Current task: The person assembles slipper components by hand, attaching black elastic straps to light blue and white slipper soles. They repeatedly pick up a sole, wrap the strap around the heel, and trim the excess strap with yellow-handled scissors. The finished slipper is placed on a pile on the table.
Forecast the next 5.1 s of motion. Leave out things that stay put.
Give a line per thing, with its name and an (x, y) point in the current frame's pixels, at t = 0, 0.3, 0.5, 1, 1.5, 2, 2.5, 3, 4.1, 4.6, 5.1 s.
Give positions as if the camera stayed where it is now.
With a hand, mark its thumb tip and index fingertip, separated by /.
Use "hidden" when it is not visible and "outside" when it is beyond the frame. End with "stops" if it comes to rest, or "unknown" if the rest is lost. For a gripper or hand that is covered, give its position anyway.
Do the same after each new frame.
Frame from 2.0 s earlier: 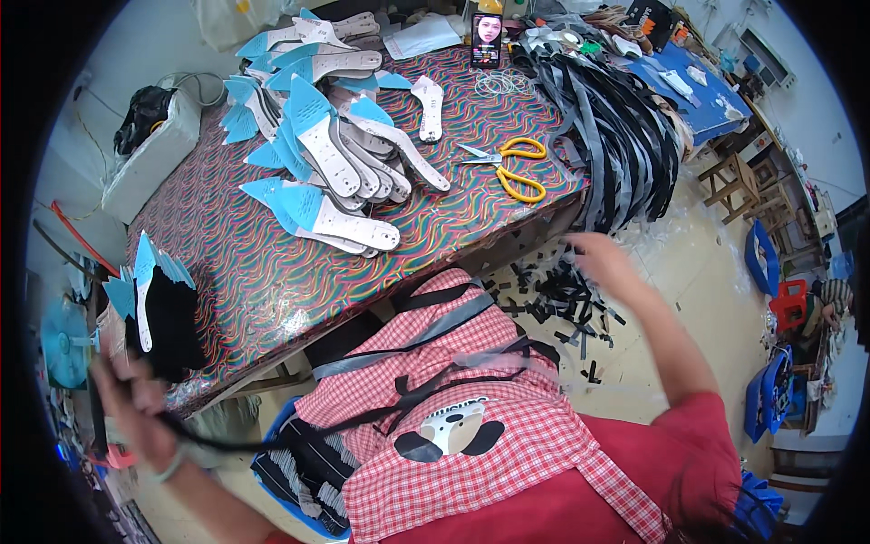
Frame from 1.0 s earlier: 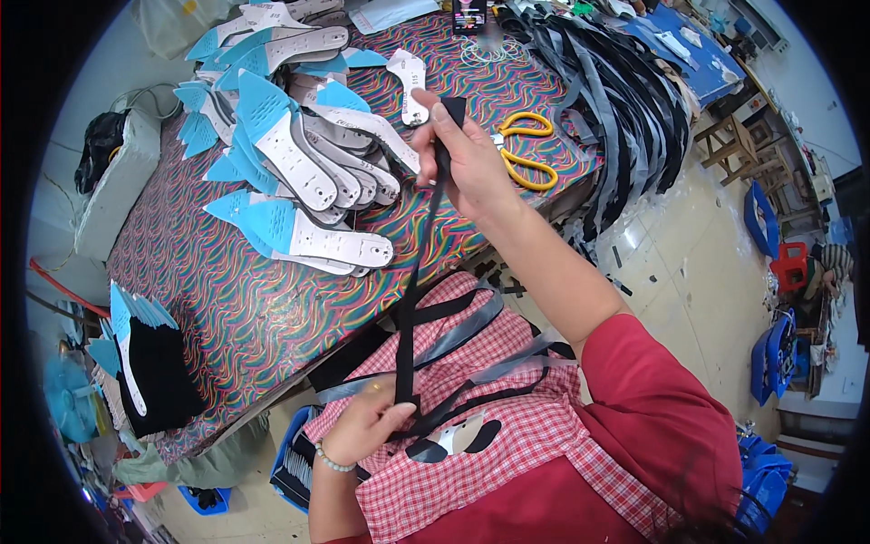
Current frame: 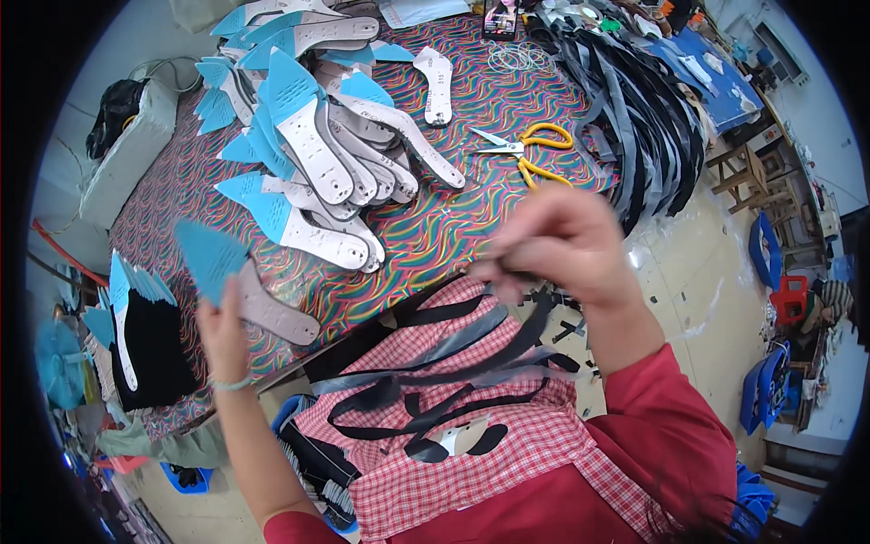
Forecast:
light blue and white slipper sole: (245, 284) (279, 314) (291, 328) (313, 330) (295, 343) (280, 353) (288, 332) (310, 300) (233, 345) (310, 324) (313, 358)
long black elastic strap: (527, 333) (363, 305) (347, 312) (368, 327) (348, 347) (338, 348) (354, 314) (352, 315) (321, 325) (358, 283) (334, 304)
left hand: (218, 283)/(224, 269) (268, 304)/(269, 279) (283, 315)/(296, 296) (308, 320)/(307, 307) (291, 323)/(278, 272) (265, 338)/(278, 286) (278, 308)/(287, 265) (302, 274)/(311, 256) (211, 322)/(230, 315) (336, 347)/(326, 334) (325, 347)/(330, 316)
right hand: (496, 259)/(485, 248) (322, 245)/(315, 243) (328, 273)/(324, 267) (338, 302)/(341, 290) (332, 330)/(321, 325) (354, 359)/(347, 350) (375, 311)/(362, 301) (358, 335)/(355, 326) (356, 338)/(333, 294) (372, 304)/(364, 288) (365, 295)/(351, 276)

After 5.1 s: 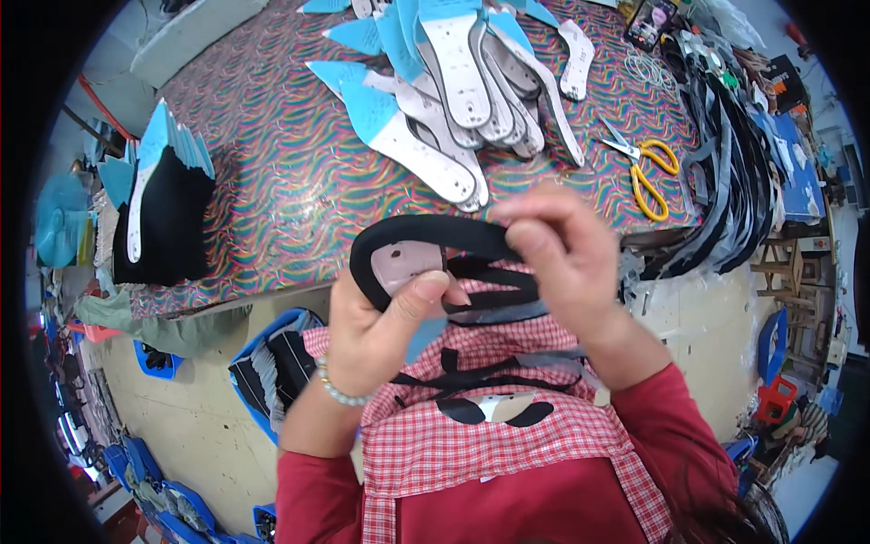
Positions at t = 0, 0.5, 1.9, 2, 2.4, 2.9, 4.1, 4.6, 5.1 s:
yellow-handled scissors: (638, 156) (638, 156) (625, 168) (629, 172) (487, 328) (564, 209) (585, 182) stops
light blue and white slipper sole: (411, 286) (418, 260) (408, 239) (429, 234) (366, 279) (386, 235) (290, 172) (304, 169) (304, 169)
light blue and white slipper sole: (389, 135) (389, 135) (389, 135) (389, 135) (389, 135) (389, 135) (389, 135) (389, 135) (388, 107)
long black elastic strap: (449, 231) (444, 273) (440, 263) (449, 251) (422, 256) (449, 245) (445, 264) (455, 239) (455, 237)
left hand: (436, 278)/(442, 243) (369, 236)/(414, 218) (372, 214)/(387, 208) (390, 207)/(405, 206) (355, 225)/(382, 211) (384, 208)/(402, 210) (335, 218)/(313, 154) (307, 87)/(300, 74) (361, 89)/(345, 62)
right hand: (508, 235)/(497, 208) (445, 293)/(451, 266) (635, 195)/(648, 160) (634, 195)/(645, 159) (475, 371)/(468, 293) (569, 246)/(573, 186) (452, 213)/(465, 200) (451, 154)/(449, 142) (437, 117)/(427, 106)

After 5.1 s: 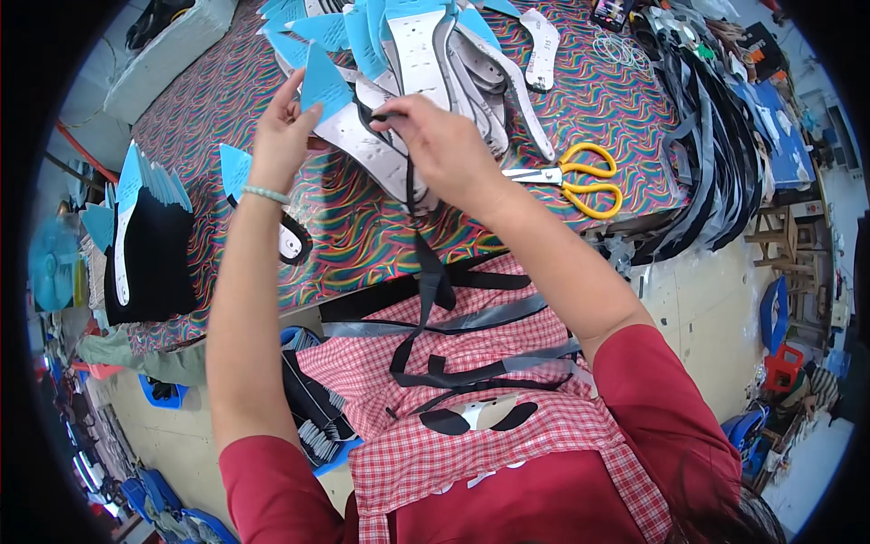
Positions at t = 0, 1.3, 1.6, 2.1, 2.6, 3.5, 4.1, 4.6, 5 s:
light blue and white slipper sole: (347, 125) (330, 314) (363, 278) (363, 282) (337, 278) (372, 240) (368, 228) (260, 276) (331, 253)
long black elastic strap: (424, 252) (412, 323) (440, 290) (426, 289) (389, 285) (414, 257) (410, 285) (377, 278) (399, 233)
left hand: (320, 109)/(303, 83) (313, 291)/(311, 249) (366, 254)/(369, 236) (363, 267)/(361, 249) (324, 260)/(354, 197) (379, 219)/(386, 189) (366, 229)/(413, 215) (239, 248)/(273, 250) (370, 291)/(366, 268)
right hand: (393, 130)/(382, 120) (367, 284)/(355, 281) (415, 251)/(408, 240) (405, 248)/(405, 234) (393, 267)/(380, 264) (416, 297)/(426, 288) (406, 221)/(392, 200) (408, 303)/(391, 247) (423, 265)/(419, 227)

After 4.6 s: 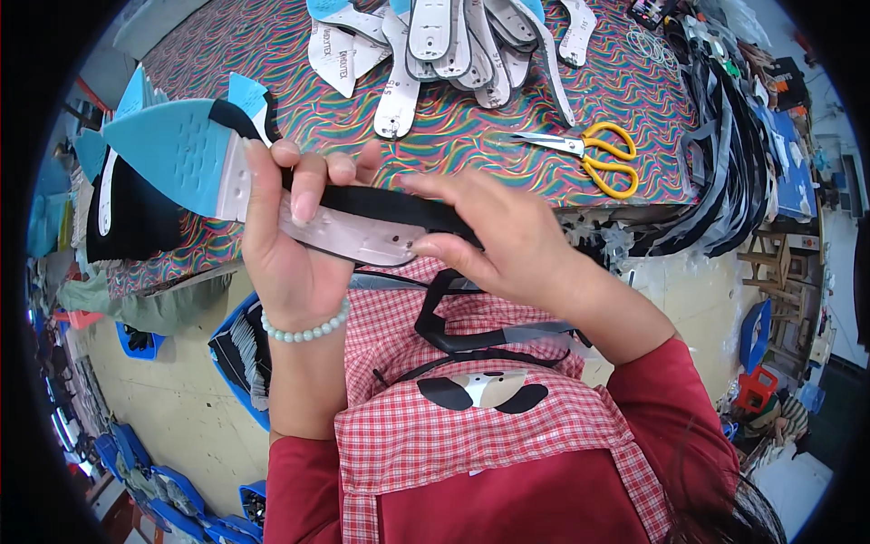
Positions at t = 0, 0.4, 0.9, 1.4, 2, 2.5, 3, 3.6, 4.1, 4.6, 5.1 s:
yellow-handled scissors: (583, 148) (583, 148) (583, 148) (583, 148) (583, 148) (583, 148) (583, 148) (583, 148) (583, 148) (582, 156) (565, 226)
light blue and white slipper sole: (265, 190) (353, 173) (201, 245) (128, 326) (258, 329) (285, 275) (334, 234) (341, 251) (331, 248) (115, 333) (366, 236)
long black elastic strap: (401, 208) (430, 165) (360, 162) (209, 272) (318, 314) (345, 210) (371, 223) (413, 244) (427, 251) (222, 314) (454, 231)
left hand: (246, 156)/(288, 159) (388, 223)/(387, 198) (177, 216)/(194, 208) (105, 285)/(140, 272) (257, 334)/(251, 310) (303, 254)/(327, 233) (314, 197)/(354, 176) (308, 225)/(356, 209) (371, 238)/(371, 214) (108, 319)/(106, 295) (375, 193)/(393, 184)
right hand: (425, 245)/(416, 181) (450, 204)/(450, 163) (483, 261)/(472, 229) (266, 342)/(243, 260) (319, 283)/(279, 233) (396, 205)/(378, 162) (387, 241)/(388, 222) (421, 234)/(406, 239) (416, 281)/(411, 243) (598, 179)/(598, 139) (525, 253)/(521, 189)

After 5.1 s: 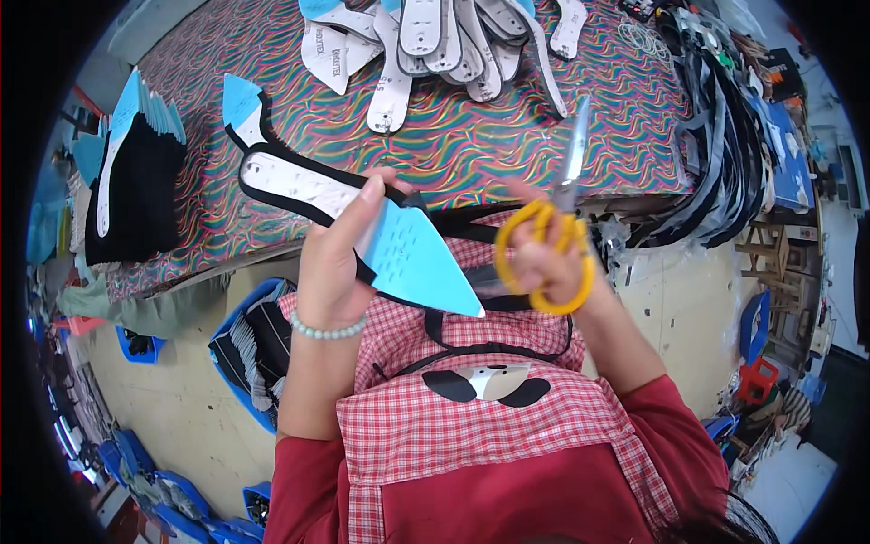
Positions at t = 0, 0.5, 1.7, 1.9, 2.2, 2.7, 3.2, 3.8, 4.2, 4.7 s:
yellow-handled scissors: (560, 215) (506, 267) (551, 139) stops
light blue and white slipper sole: (360, 224) (345, 238) (360, 253) (371, 315) (243, 149) (255, 117) stops
light blue and white slipper sole: (421, 19) (421, 19) (421, 19) (421, 19) (421, 19) outside outside (378, 244) (378, 214) (380, 213)
long black elastic strap: (449, 220) (411, 218) (428, 199) (428, 199) (423, 203) (430, 147) (434, 177) (514, 253) (472, 207) (456, 191)
left hand: (370, 184)/(388, 176) (339, 195)/(370, 184) (159, 289)/(244, 114) (159, 358)/(298, 132) (282, 238)/(290, 154) (441, 3)/outside outside/(378, 7) (374, 215)/(359, 170) (385, 177)/(388, 167) (382, 192)/(384, 174)
right hand: (521, 242)/(515, 180) (478, 295)/(467, 220) (419, 251)/(430, 250) (394, 309)/(398, 334) (420, 168)/(428, 146) (444, 70)/(440, 60) (430, 75)/(416, 65) (445, 225)/(422, 221) (453, 174)/(439, 165) (431, 179)/(450, 167)

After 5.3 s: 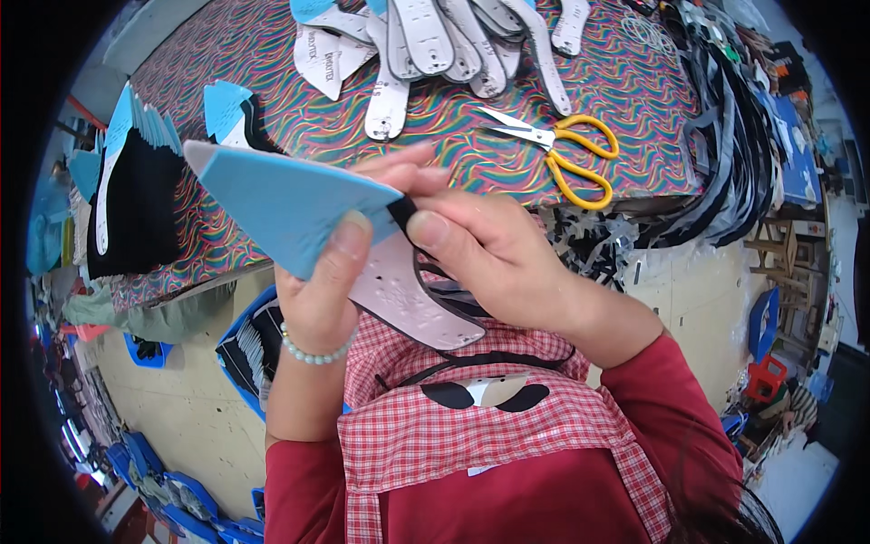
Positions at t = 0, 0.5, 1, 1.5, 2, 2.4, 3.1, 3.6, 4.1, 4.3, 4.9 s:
yellow-handled scissors: (552, 140) (552, 140) (552, 140) (552, 140) (552, 140) (552, 140) (552, 140) (552, 140) (552, 140) (552, 140) (529, 151)
light blue and white slipper sole: (356, 248) (341, 226) (392, 170) (381, 165) (282, 207) (373, 248) (367, 225) (382, 240) (373, 235) (351, 257) (273, 260)
long black elastic strap: (415, 252) (405, 251) (454, 231) (442, 236) (417, 229) (450, 227) (392, 196) (435, 252) (443, 227) (458, 258) (389, 279)
left hand: (349, 231)/(400, 164) (319, 209)/(358, 150) (431, 185)/(416, 154) (374, 173)/(427, 175) (263, 174)/(302, 175) (391, 256)/(389, 224) (388, 204)/(388, 166) (304, 210)/(376, 188) (406, 216)/(408, 190) (387, 241)/(390, 210) (242, 230)/(258, 203)
right hand: (419, 229)/(406, 221) (421, 281)/(411, 260) (426, 226)/(447, 207) (452, 159)/(440, 120) (426, 273)/(431, 213) (465, 240)/(456, 199) (415, 230)/(411, 206) (426, 274)/(430, 250) (442, 244)/(441, 239) (428, 285)/(425, 256) (570, 190)/(569, 142)

